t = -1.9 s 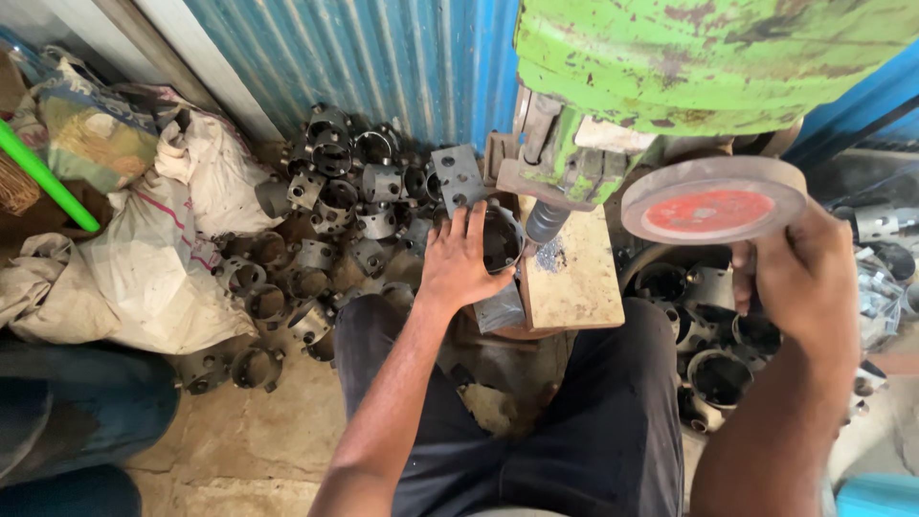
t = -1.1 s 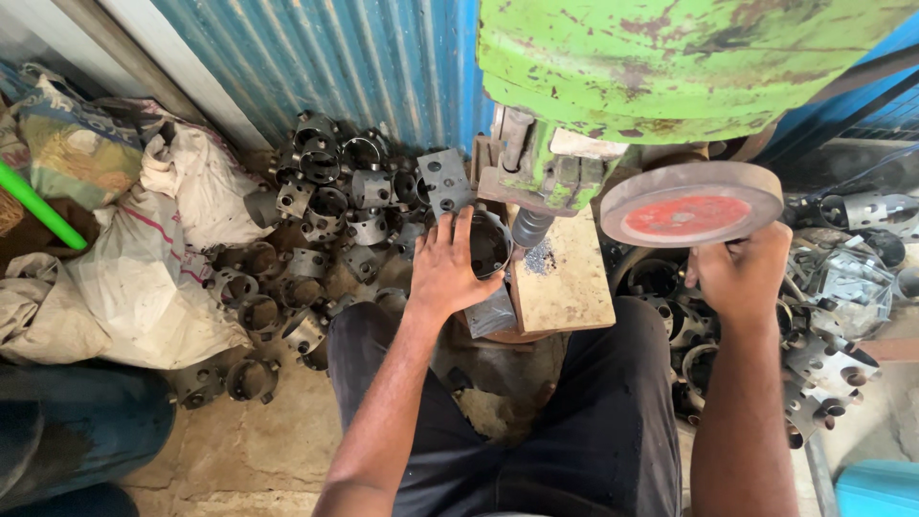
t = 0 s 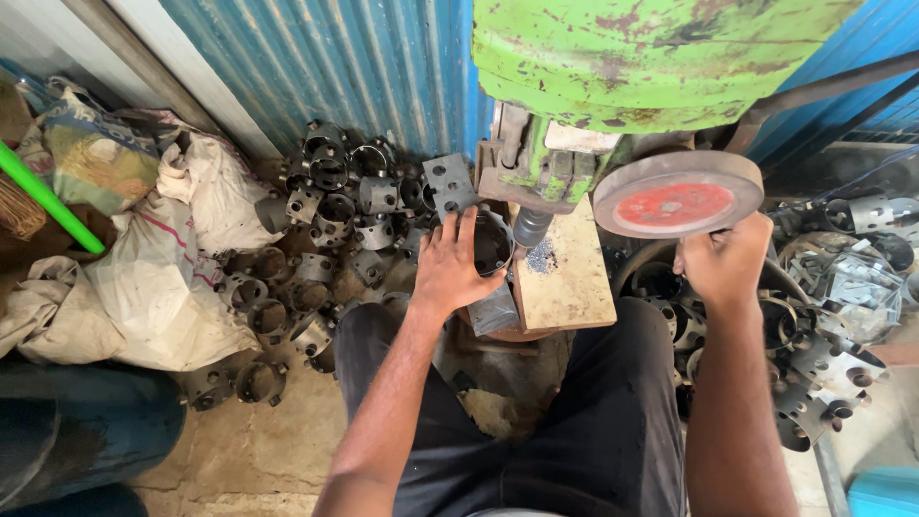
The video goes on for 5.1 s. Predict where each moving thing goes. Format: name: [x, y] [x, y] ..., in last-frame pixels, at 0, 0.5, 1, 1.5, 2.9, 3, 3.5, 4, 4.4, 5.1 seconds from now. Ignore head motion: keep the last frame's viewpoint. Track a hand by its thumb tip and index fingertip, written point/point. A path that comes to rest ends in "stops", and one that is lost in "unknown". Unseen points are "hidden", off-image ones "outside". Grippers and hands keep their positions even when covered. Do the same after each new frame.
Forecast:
drill press feed lever with black grip: [718, 237] [790, 240] [783, 234] [783, 234] [725, 240] [742, 243] [777, 271] [766, 270] [742, 241] [720, 246]
left hand: [500, 276]/[468, 206] [500, 277]/[440, 226] [505, 280]/[478, 210] [507, 279]/[483, 211] [507, 279]/[484, 209] [506, 277]/[482, 208] [506, 280]/[481, 210] [507, 279]/[481, 211] [506, 280]/[479, 213] [499, 283]/[467, 207]
right hand: [693, 214]/[681, 211] [836, 177]/[823, 127] [802, 170]/[788, 149] [790, 174]/[777, 153] [688, 216]/[676, 225] [696, 222]/[690, 223] [752, 214]/[743, 148] [739, 223]/[727, 183] [709, 214]/[689, 209] [691, 219]/[680, 184]

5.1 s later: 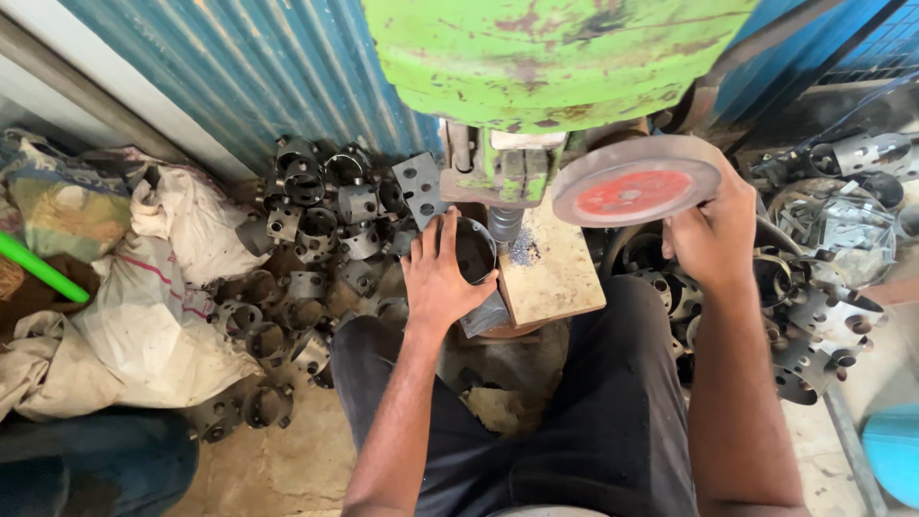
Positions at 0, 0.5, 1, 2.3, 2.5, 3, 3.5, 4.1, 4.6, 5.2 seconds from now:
drill press feed lever with black grip: [707, 215] [698, 210] [693, 215] [793, 195] [831, 165] [818, 181] [759, 236] [722, 248] [767, 224] [753, 234]
left hand: [492, 279]/[448, 206] [489, 276]/[450, 210] [487, 279]/[447, 214] [495, 269]/[445, 208] [485, 265]/[426, 215] [492, 279]/[463, 207] stops
right hand: [674, 190]/[658, 156] [667, 188]/[661, 144] [665, 192]/[663, 143] [851, 157]/[849, 43] [900, 126]/[848, 52] [880, 130]/[810, 90] [767, 217]/[738, 180] [718, 225]/[705, 192] [780, 194]/[761, 126] [745, 193]/[738, 135]

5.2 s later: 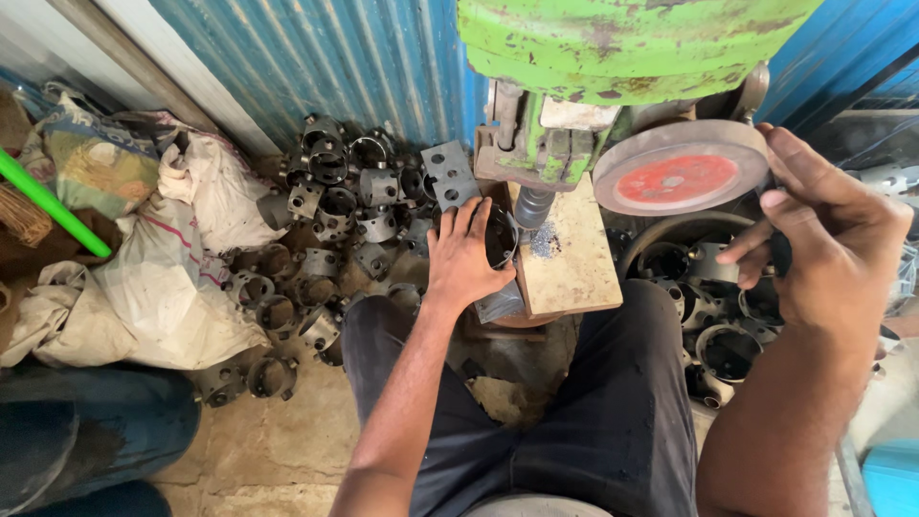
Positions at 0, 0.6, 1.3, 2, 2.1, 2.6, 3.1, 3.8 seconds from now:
drill press feed lever with black grip: [778, 237] [736, 235] [749, 227] [745, 209] [742, 211] stops
right hand: [774, 196]/[774, 139] [721, 198]/[724, 158] [728, 194]/[705, 181] [721, 181]/[699, 189] [722, 184]/[700, 189] [720, 177]/[701, 181] [714, 173]/[697, 170] [716, 167]/[694, 161]

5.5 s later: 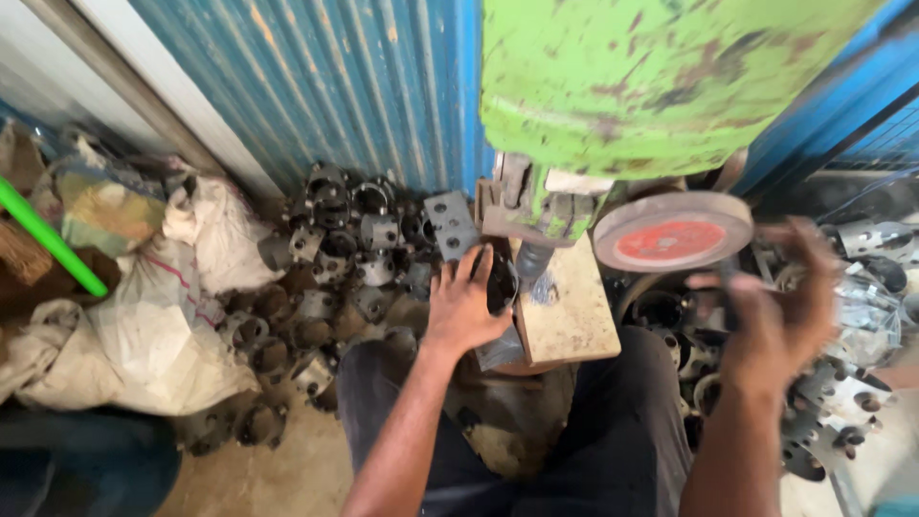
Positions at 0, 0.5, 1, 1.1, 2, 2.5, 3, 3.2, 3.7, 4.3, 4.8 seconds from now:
metal collar ring with bosses: hidden hidden hidden hidden [766, 406] [781, 393] [633, 353] [551, 351] [485, 291] [482, 289] [487, 279]
drill press feed lever with black grip: [732, 287] [771, 277] [816, 266] [826, 264] [748, 310] [764, 306] [768, 282] [771, 283] [758, 288] [758, 297] [764, 253]
left hand: [508, 313]/[485, 250] [501, 316]/[466, 245] [344, 275]/[308, 268] [397, 297]/[373, 284] [730, 348]/[733, 279] [780, 373]/[788, 300] [829, 364]/[831, 292] [848, 372]/[842, 306] [834, 369]/[829, 302] [815, 422]/[801, 328] [514, 306]/[474, 237]

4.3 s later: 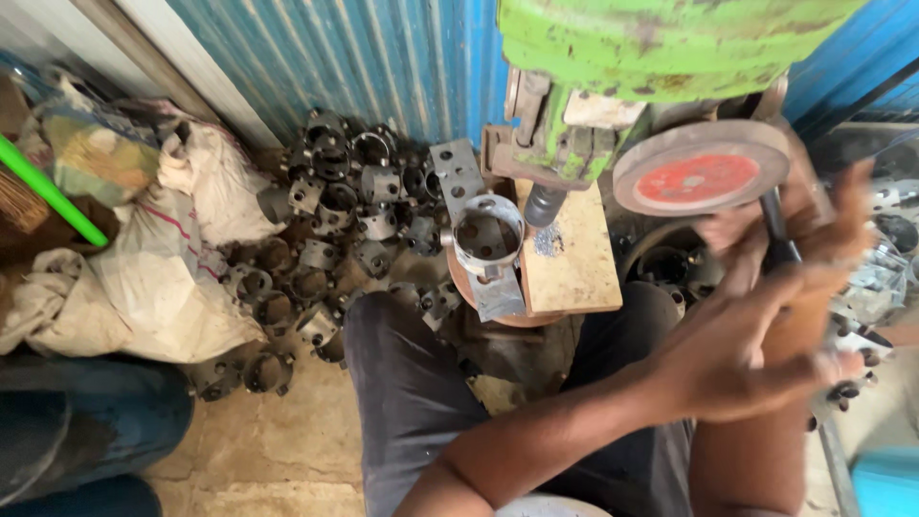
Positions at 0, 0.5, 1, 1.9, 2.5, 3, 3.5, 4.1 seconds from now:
drill press feed lever with black grip: [780, 244] [791, 197] [799, 209] [780, 210] [754, 215] [751, 215] [751, 213] [774, 210]
left hand: [833, 369]/[824, 275] [518, 256]/[478, 184] [513, 267]/[483, 196] stops
right hand: [859, 201]/[766, 166] [752, 181]/[763, 90] [768, 179]/[771, 84] [759, 196]/[754, 110] [732, 184]/[713, 195] [732, 183]/[707, 205] [732, 180]/[707, 206] [745, 192]/[731, 200]

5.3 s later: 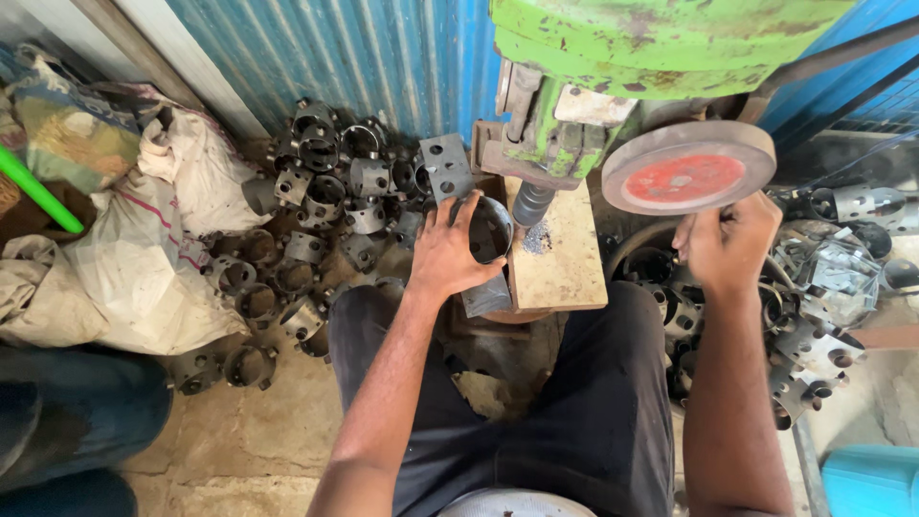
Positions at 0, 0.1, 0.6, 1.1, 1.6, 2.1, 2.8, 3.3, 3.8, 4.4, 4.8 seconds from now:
drill press feed lever with black grip: [725, 217] [722, 216] [797, 226] [792, 240] [787, 247] [781, 250] [778, 248] [743, 218] [738, 216] [720, 222] [718, 222]
left hand: [499, 263]/[475, 190] [499, 263]/[475, 189] [505, 266]/[448, 204] [502, 268]/[463, 189] [500, 265]/[468, 188] stops
right hand: [709, 185]/[689, 203] [706, 183]/[686, 197] [796, 158]/[769, 138] [768, 160]/[794, 92] [782, 189]/[778, 75] [782, 194]/[775, 77] [764, 185]/[728, 165] [714, 187]/[692, 193] [714, 187]/[695, 181] [694, 208]/[695, 158] [697, 199]/[703, 150]

